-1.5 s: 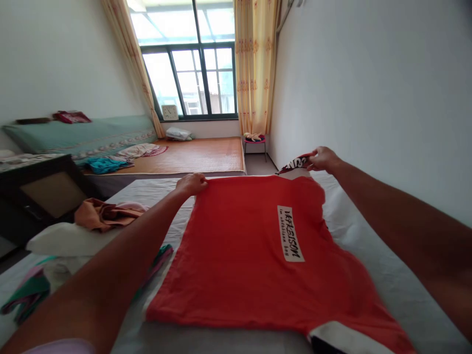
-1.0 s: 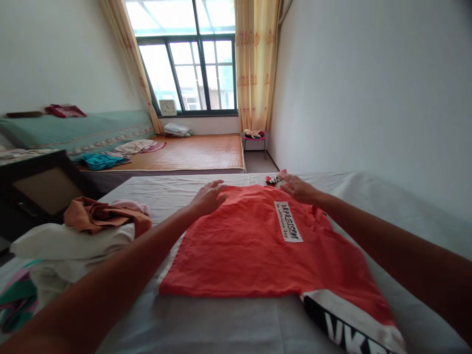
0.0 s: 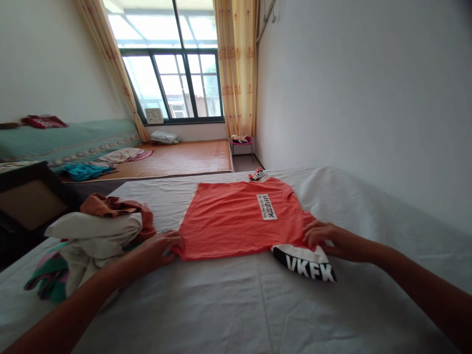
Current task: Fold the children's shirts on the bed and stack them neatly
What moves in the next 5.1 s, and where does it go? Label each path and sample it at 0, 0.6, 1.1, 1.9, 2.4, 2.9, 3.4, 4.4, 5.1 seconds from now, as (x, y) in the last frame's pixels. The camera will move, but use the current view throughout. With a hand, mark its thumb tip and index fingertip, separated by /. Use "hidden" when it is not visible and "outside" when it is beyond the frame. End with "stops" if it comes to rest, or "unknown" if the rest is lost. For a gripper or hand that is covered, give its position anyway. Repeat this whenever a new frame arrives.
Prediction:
red T-shirt with white lettering: (247, 218) (246, 204) (247, 207) (248, 212) stops
left hand: (179, 251)/(184, 252) (195, 204)/(191, 197) (197, 218)/(200, 216) (194, 222)/(198, 220) (191, 223)/(196, 221) (197, 215)/(199, 216) (194, 217)/(196, 218) (213, 217)/(217, 210) (196, 215)/(196, 208)
right hand: (317, 248)/(312, 251) (293, 198)/(296, 195) (316, 217)/(307, 213) (332, 224)/(328, 222) (290, 197)/(286, 198) (289, 192)/(287, 193) (289, 209)/(279, 209) (274, 213)/(268, 203) (278, 224)/(269, 213)

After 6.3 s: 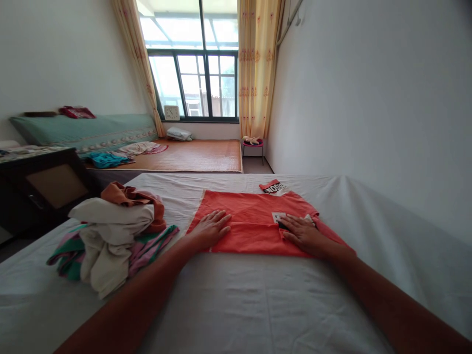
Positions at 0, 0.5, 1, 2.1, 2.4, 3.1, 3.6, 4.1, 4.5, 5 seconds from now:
red T-shirt with white lettering: (258, 224) (256, 225) (253, 226) (259, 231) (260, 230) (256, 233) (261, 232) (286, 231) stops
left hand: (229, 229)/(231, 217) (211, 197)/(213, 189) (211, 192)/(213, 192) (202, 221)/(208, 221) (203, 222)/(207, 222) (197, 218)/(193, 211) (204, 212)/(201, 206) (259, 218)/(258, 206) (237, 216)/(225, 219) (248, 216)/(237, 229)
right hand: (285, 234)/(277, 221) (290, 190)/(291, 187) (275, 186)/(279, 187) (305, 218)/(299, 219) (311, 214)/(312, 209) (298, 226)/(289, 223) (304, 222)/(296, 218) (314, 218)/(305, 215) (329, 208)/(322, 204) (327, 211)/(321, 209)

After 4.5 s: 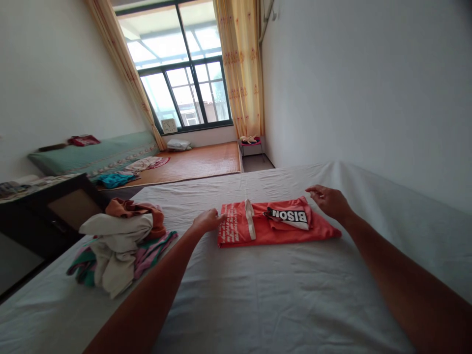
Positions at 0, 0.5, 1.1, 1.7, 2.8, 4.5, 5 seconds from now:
red T-shirt with white lettering: (274, 222) (273, 222) (233, 222) (261, 221) (249, 222) hidden (338, 202)
rust-orange Mickey Mouse shirt: (136, 211) (136, 211) (136, 211) (136, 211) (136, 211) (142, 218) (215, 150)
left hand: (227, 214)/(218, 218) (234, 212)/(227, 226) (202, 210)/(200, 206) (274, 208)/(272, 196) (246, 223)/(245, 210) (123, 218)/(120, 217) (184, 168)/(190, 158)
right hand: (311, 194)/(306, 192) (311, 197)/(306, 196) (306, 202)/(300, 200) (302, 207)/(296, 207) (259, 214)/(263, 204) unknown

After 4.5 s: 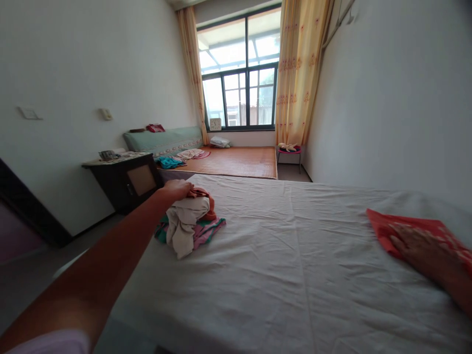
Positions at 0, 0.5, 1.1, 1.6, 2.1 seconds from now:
rust-orange Mickey Mouse shirt: (201, 199) (280, 152) (276, 211) (289, 247) (276, 237)
left hand: (194, 194)/(191, 193) (257, 163)/(261, 155) (260, 197)/(261, 194) (261, 218)/(268, 217) (246, 190)/(246, 189)

